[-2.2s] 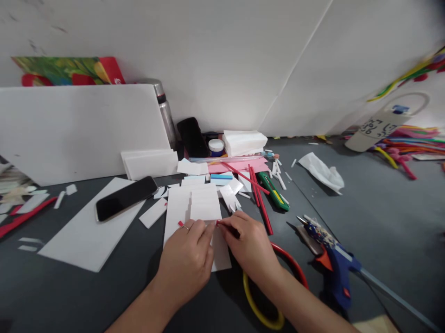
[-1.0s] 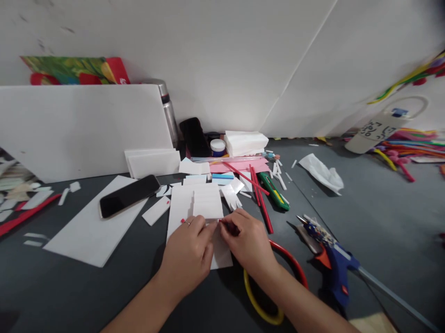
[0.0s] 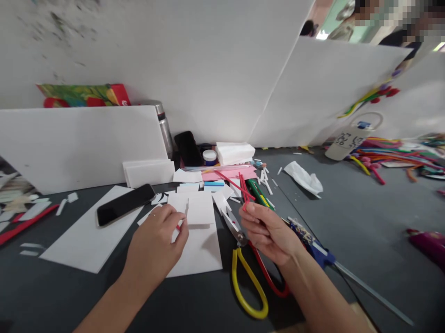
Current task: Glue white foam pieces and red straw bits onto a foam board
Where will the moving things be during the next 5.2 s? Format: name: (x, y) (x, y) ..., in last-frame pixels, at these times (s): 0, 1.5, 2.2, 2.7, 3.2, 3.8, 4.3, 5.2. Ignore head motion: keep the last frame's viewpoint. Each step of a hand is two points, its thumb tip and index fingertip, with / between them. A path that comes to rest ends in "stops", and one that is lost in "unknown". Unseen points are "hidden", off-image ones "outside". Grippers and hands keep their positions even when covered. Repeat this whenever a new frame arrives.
blue hot glue gun: (318, 252) hidden (318, 254) (323, 245) (326, 238) (312, 234) (308, 237) (302, 235)
short red straw bit: hidden (178, 232) (194, 242) (206, 234) (210, 230) stops
short red straw bit: (245, 207) (252, 201) hidden hidden hidden hidden hidden hidden
left hand: (184, 221)/(186, 221) (177, 232)/(180, 234) (191, 241)/(197, 245) (208, 234)/(214, 234) (210, 230)/(212, 233) stops
right hand: (246, 206)/(256, 217) (259, 204)/(253, 206) (306, 262)/(331, 290) (318, 261)/(328, 266) (303, 250)/(308, 252) (295, 248)/(303, 254) (292, 251)/(301, 254) (291, 244)/(293, 248)

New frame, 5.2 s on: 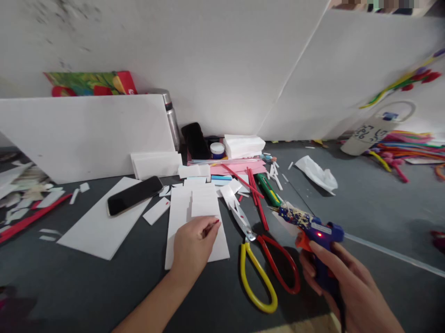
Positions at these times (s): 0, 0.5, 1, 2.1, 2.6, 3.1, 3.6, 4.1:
blue hot glue gun: (318, 233) (314, 237) (317, 234) (309, 238) stops
right hand: (305, 242)/(305, 246) (301, 247)/(297, 245) (302, 241)/(296, 242) (263, 267)/(259, 246) (260, 264)/(257, 244) (261, 265)/(258, 244) (260, 265)/(257, 242) (266, 266)/(260, 239)

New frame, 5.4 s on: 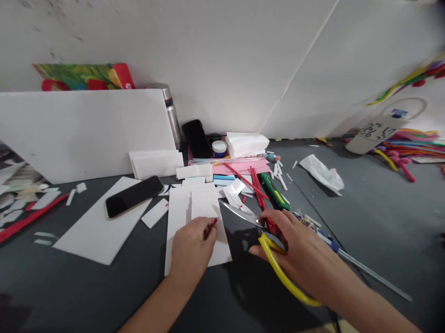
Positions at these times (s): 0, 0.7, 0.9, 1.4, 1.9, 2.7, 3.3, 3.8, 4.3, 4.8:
blue hot glue gun: (318, 235) (318, 235) (318, 235) (318, 235) (318, 235) (318, 235) (318, 235) (318, 235) (318, 235) (324, 247)
scissors with yellow and red handles: (270, 236) (267, 249) (264, 259) (266, 263) (268, 268) (270, 273) (294, 259) (267, 259) stops
short red straw bit: (215, 221) (216, 222) (214, 224) (227, 232) (229, 237) (232, 241) (234, 240) (213, 221) stops
left hand: (214, 224)/(217, 226) (216, 225)/(218, 227) (216, 229)/(216, 227) (225, 243)/(226, 236) (229, 246)/(232, 245) (231, 255)/(237, 250) (237, 245)/(236, 243) (213, 225)/(215, 226) (216, 221)/(219, 223) (216, 222)/(218, 224)
right hand: (255, 245)/(260, 222) (251, 258)/(256, 235) (250, 273)/(250, 243) (249, 287)/(251, 246) (249, 299)/(252, 257) (252, 304)/(253, 259) (277, 258)/(275, 246) (258, 267)/(270, 263) (260, 265)/(270, 262) (311, 258)/(341, 282)

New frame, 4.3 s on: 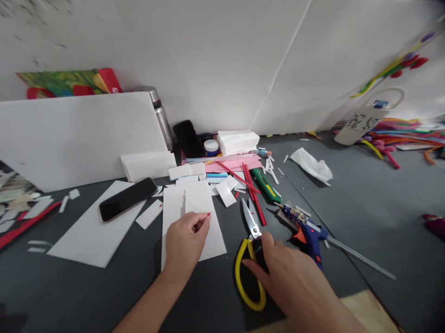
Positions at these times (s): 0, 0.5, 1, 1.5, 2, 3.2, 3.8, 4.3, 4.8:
blue hot glue gun: (310, 234) (310, 234) (330, 227) (283, 235) (270, 242) (269, 240) (269, 239) (307, 223) (312, 230)
scissors with yellow and red handles: (259, 250) (250, 259) stops
short red straw bit: (208, 215) (208, 215) (209, 223) (205, 223) (206, 225) (207, 225) (206, 225) (215, 226) (209, 222)
right hand: (253, 256)/(262, 253) (301, 246)/(328, 265) (314, 244)/(312, 245) (267, 253)/(264, 256) (255, 262)/(268, 289) (255, 262)/(272, 284) (254, 259)/(275, 283) (297, 225)/(287, 250) (303, 228)/(295, 250)

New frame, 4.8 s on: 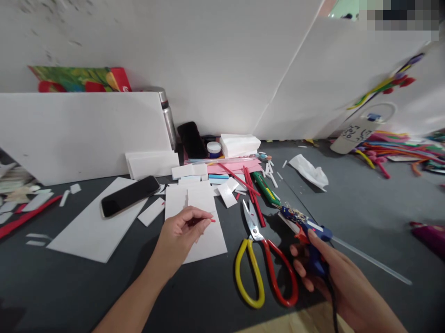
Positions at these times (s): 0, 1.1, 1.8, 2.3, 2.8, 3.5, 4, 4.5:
left hand: (211, 219)/(213, 219) (207, 217)/(212, 218) (202, 215)/(210, 212) (201, 216)/(210, 213) stops
right hand: (302, 229)/(294, 250) (215, 216)/(211, 218) (217, 214)/(215, 216) (218, 216)/(215, 216) (218, 216)/(215, 217) (217, 217)/(215, 218) (216, 217)/(218, 216) (215, 216)/(211, 214)

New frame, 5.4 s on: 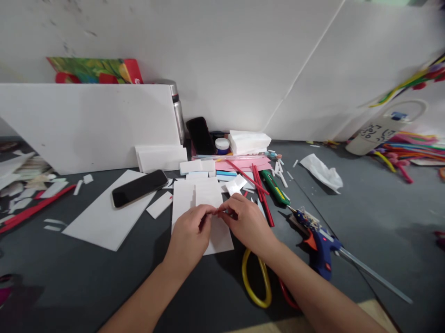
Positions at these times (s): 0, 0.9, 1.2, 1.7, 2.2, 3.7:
left hand: (208, 215)/(217, 211) (208, 219)/(218, 211) (207, 218)/(218, 209) (200, 209)/(207, 201) (195, 204)/(196, 194) (184, 202)/(193, 190)
right hand: (223, 213)/(219, 213) (225, 211)/(219, 211) (225, 213)/(218, 211) (232, 214)/(220, 209) (236, 214)/(229, 219) (243, 198)/(236, 198)

